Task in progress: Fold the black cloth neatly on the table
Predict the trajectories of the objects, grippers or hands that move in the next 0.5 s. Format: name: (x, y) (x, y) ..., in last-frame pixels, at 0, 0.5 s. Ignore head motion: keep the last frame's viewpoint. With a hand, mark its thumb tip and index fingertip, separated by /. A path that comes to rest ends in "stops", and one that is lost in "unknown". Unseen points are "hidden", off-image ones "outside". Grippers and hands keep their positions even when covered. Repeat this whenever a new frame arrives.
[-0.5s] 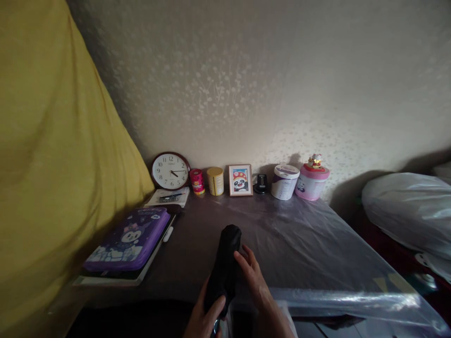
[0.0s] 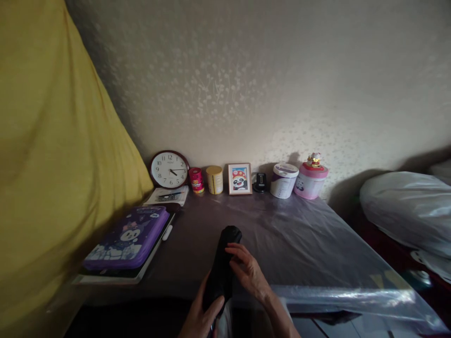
left hand: (222, 292)/(213, 272) (215, 283)/(211, 276)
right hand: (233, 262)/(226, 252) (239, 265)/(238, 268)

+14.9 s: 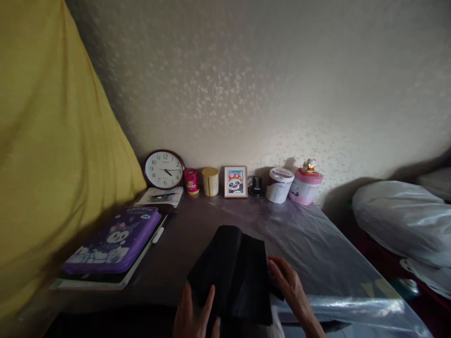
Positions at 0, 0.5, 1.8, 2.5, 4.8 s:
right hand: (270, 261)/(265, 260) (258, 255)/(265, 269) (239, 230)/(237, 227) (231, 225)/(230, 227) (219, 244)/(215, 243)

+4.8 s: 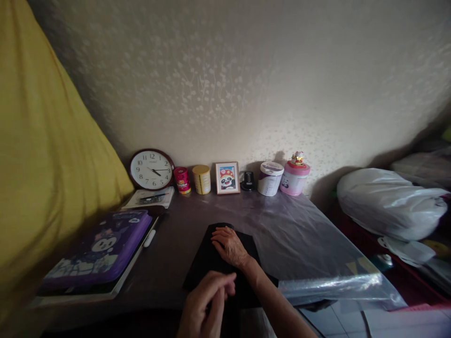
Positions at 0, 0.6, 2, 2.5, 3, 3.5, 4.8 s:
left hand: (216, 292)/(230, 285) (222, 288)/(220, 265) (219, 297)/(212, 269) (205, 291)/(209, 278) (207, 287)/(210, 281) (211, 289)/(208, 284) (202, 298)/(202, 278)
right hand: (213, 242)/(209, 241) (251, 235)/(247, 230) (217, 226)/(222, 218) (221, 230)/(220, 225) (215, 246)/(210, 244) (214, 236)/(207, 232) (230, 228)/(225, 225)

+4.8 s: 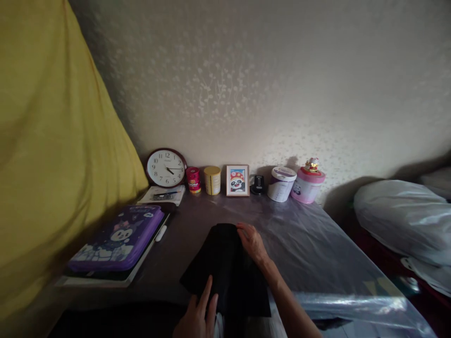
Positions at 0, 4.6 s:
black folding umbrella: (225, 269) (233, 275)
right hand: (239, 230)/(234, 227) (222, 242)/(216, 241)

